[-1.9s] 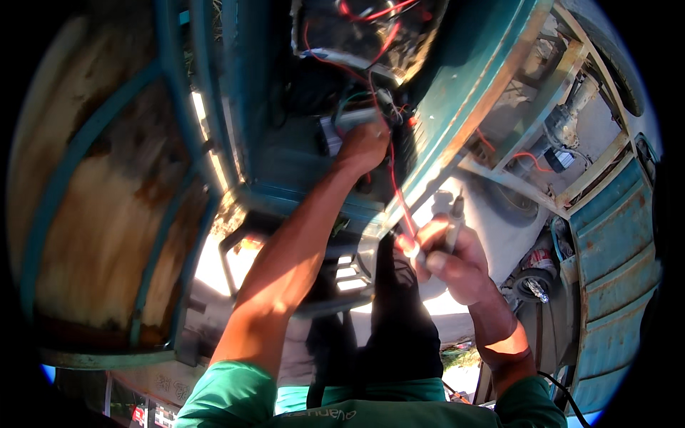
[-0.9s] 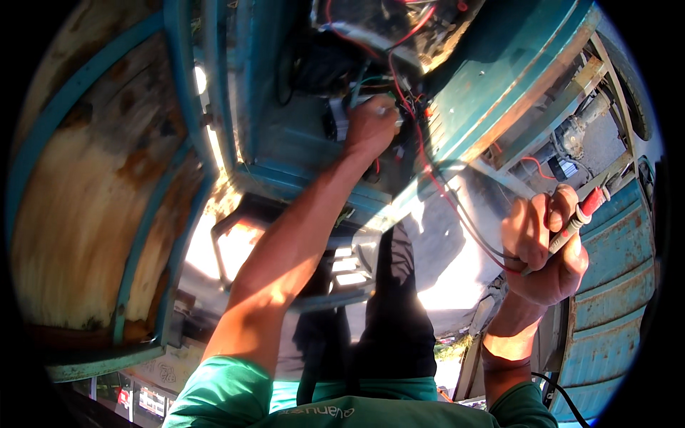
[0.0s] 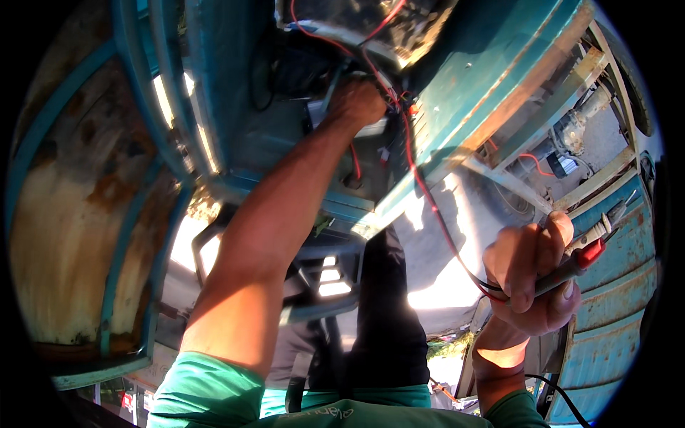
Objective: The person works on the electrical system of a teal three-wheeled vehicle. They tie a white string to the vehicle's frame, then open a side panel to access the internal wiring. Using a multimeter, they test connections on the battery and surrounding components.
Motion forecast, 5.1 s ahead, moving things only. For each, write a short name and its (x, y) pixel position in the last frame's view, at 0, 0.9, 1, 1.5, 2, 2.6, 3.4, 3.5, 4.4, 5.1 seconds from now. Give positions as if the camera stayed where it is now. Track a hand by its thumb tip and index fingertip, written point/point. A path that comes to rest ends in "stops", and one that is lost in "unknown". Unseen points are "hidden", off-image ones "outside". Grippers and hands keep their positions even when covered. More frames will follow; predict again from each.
pair of red and black multimeter probes: (574, 254) (520, 241) (520, 240) (498, 211) (466, 204) (421, 172) (386, 116) (387, 115) (383, 118) (380, 118)
left hand: (379, 96)/(374, 92) (386, 91)/(380, 90) (385, 90)/(379, 89) (382, 81)/(383, 78) (362, 89)/(374, 81) (388, 86)/(390, 84) (374, 83)/(381, 79) (375, 85)/(382, 80) (374, 91)/(378, 79) (370, 93)/(376, 82)
right hand: (577, 287)/(553, 235) (513, 272)/(489, 238) (511, 269)/(486, 236) (486, 240)/(465, 213) (459, 226)/(448, 208) (413, 199)/(406, 174) (377, 124)/(380, 116) (378, 122)/(380, 113) (375, 126)/(377, 119) (368, 128)/(372, 125)

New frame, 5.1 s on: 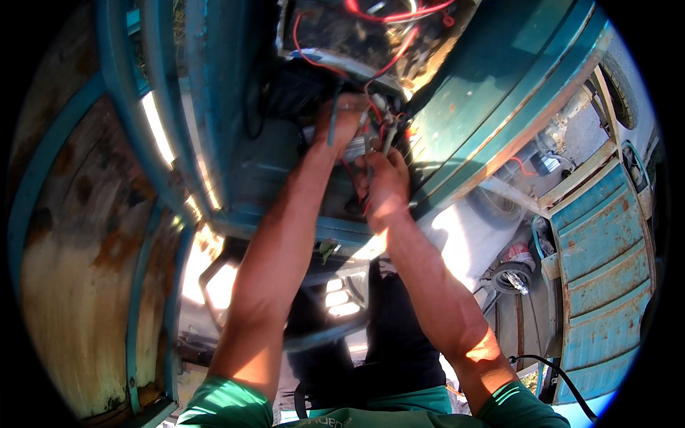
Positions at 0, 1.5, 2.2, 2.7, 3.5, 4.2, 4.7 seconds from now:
left hand: (363, 115)/(368, 103) (358, 109)/(356, 120) (368, 107)/(370, 109) (367, 109)/(370, 109) (368, 122)/(369, 114) (368, 113)/(363, 119) (368, 112)/(363, 118)

